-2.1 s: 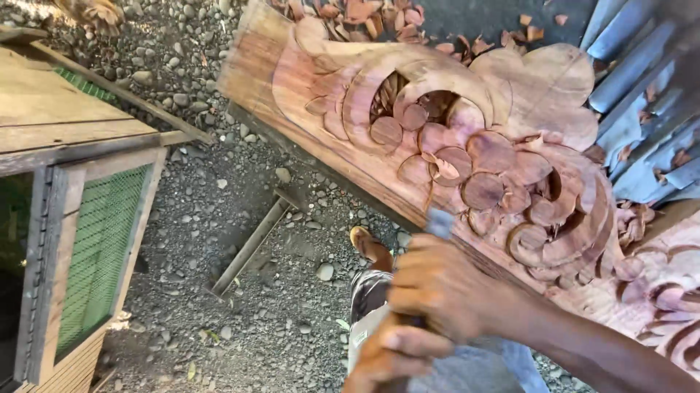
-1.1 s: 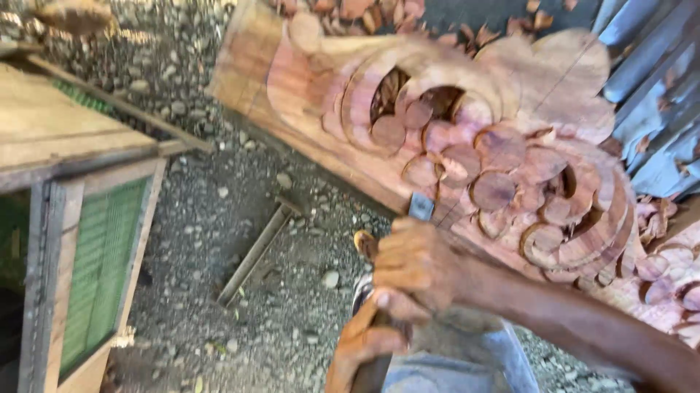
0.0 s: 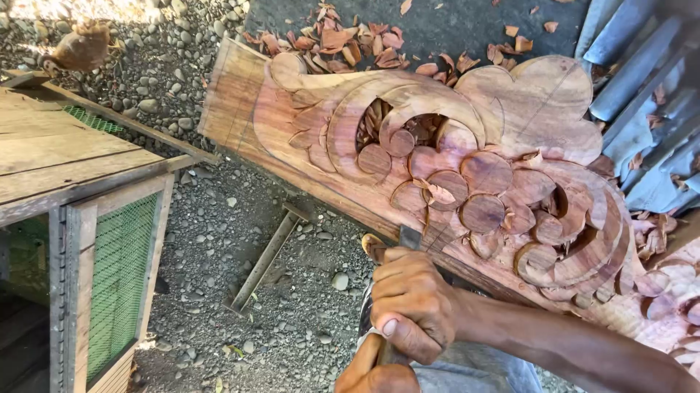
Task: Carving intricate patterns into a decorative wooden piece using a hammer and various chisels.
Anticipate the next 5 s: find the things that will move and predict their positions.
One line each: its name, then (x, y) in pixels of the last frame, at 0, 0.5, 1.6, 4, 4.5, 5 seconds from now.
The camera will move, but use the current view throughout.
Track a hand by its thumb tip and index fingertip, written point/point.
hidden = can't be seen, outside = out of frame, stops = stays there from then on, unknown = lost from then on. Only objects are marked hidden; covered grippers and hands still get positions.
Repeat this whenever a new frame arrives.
wide flat chisel with dark wooden handle: (394, 322) (396, 311) (395, 314) (417, 303) (421, 307) (389, 313)
left hand: (421, 385)/(408, 379) (403, 377)/(399, 379) outside/(408, 361) unknown
right hand: (385, 326)/(399, 324) (380, 321)/(398, 312) (379, 303)/(399, 297) (394, 304)/(421, 292) (412, 315)/(431, 303) (370, 312)/(389, 304)

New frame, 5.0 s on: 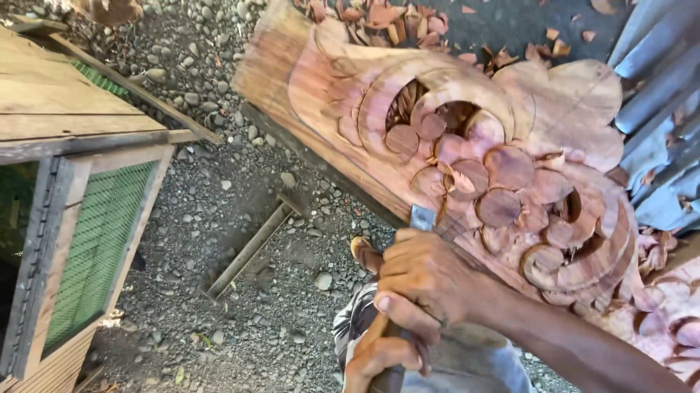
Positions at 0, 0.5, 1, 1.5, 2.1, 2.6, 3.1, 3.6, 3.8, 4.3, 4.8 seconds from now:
wide flat chisel with dark wooden handle: (402, 306) (410, 295) (415, 292) (410, 296) (389, 281) (394, 282) (362, 267) (374, 273) (385, 284) (378, 273) (374, 268)
left hand: (413, 348)/(410, 359) (418, 343)/(412, 345) (432, 347)/(424, 347) (426, 348)/(415, 347) (419, 340)/(408, 349) (410, 328)/(397, 345) unknown
right hand: (385, 301)/(404, 296) (392, 293)/(409, 288) (396, 292)/(417, 286) (397, 295)/(418, 291) (381, 279)/(400, 275) (377, 286)/(397, 286) (356, 252)/(373, 253) (361, 276)/(380, 266) (368, 281)/(388, 282) (360, 273)/(382, 271) (357, 263)/(380, 263)

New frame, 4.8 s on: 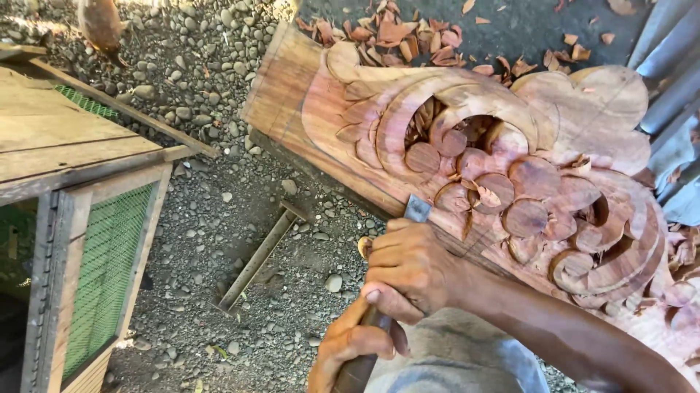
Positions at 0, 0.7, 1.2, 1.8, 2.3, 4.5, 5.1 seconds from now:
wide flat chisel with dark wooden handle: (385, 297) (391, 298) (391, 288) (403, 275) (405, 329) (419, 312) (560, 367)
left hand: (384, 355)/(387, 351) outside/(404, 345) outside/(341, 380) (408, 358)/(392, 366) (404, 374)/(426, 349) unknown
right hand: (368, 293)/(390, 289) (378, 293)/(399, 285) (371, 281)/(398, 277) (400, 285)/(420, 281) (388, 330)/(411, 323) (402, 315)/(428, 306) (524, 390)/(511, 363)

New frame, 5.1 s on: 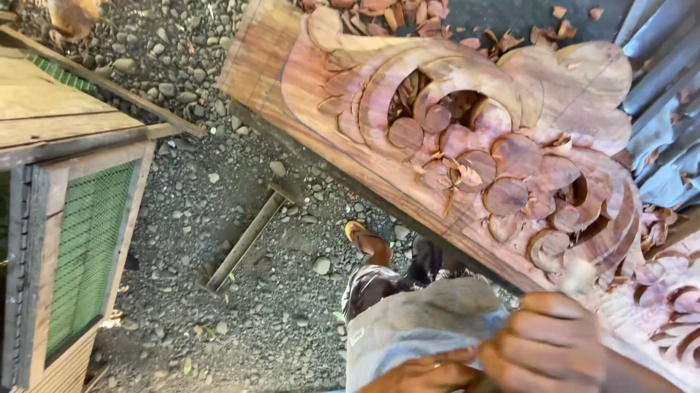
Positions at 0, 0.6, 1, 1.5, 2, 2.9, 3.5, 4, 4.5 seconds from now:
wide flat chisel with dark wooden handle: (530, 344) (543, 314) (488, 345) (420, 330) (402, 316) (411, 313) (423, 303) (435, 302) (448, 309)
right hand: (494, 364)/(486, 341) (530, 296)/(543, 307) (462, 355)/(479, 344) (399, 358)/(424, 341) (390, 327)/(406, 318) (399, 301)/(418, 300) (416, 271)/(441, 271) (412, 287)/(438, 284) (424, 288)/(449, 282)

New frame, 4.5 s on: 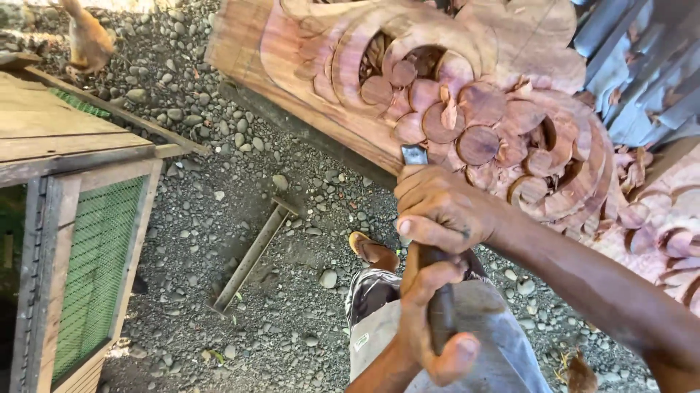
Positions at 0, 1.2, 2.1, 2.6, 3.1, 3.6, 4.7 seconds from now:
wide flat chisel with dark wooden handle: (430, 251) (544, 285) outside outside hidden hidden hidden
narrow gouge with brown wooden handle: hidden hidden hidden hidden (664, 111) (447, 207) (467, 150)
right hand: (405, 234)/(431, 231) (505, 285)/(513, 273) outside outside outside/(687, 117) (421, 235)/(447, 183) (467, 173)/(455, 123)

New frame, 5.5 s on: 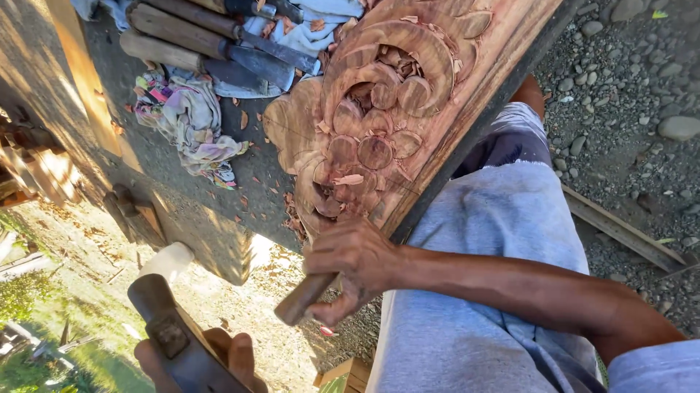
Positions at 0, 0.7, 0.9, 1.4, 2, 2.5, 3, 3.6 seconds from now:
narrow gouge with brown wooden handle: (319, 278) (331, 251) (345, 297) (405, 296) (347, 310) (432, 241) (402, 211) hidden
dark claw hammer: (195, 358) (267, 343) (277, 316) (250, 232) (261, 249) (261, 249) (260, 246) outside
left hand: (240, 335)/(193, 340) (303, 320)/(291, 292) (284, 313)/(250, 288) (270, 233)/(240, 222) (344, 336)/(362, 286) (304, 288)/(264, 266) (275, 257)/(251, 261) outside
right hand: (315, 306)/(316, 275) (330, 276)/(321, 244) (348, 322)/(333, 277) (387, 337)/(395, 300) (364, 329)/(350, 292) (414, 277)/(401, 256) (383, 234)/(389, 220) (413, 232)/(400, 224)

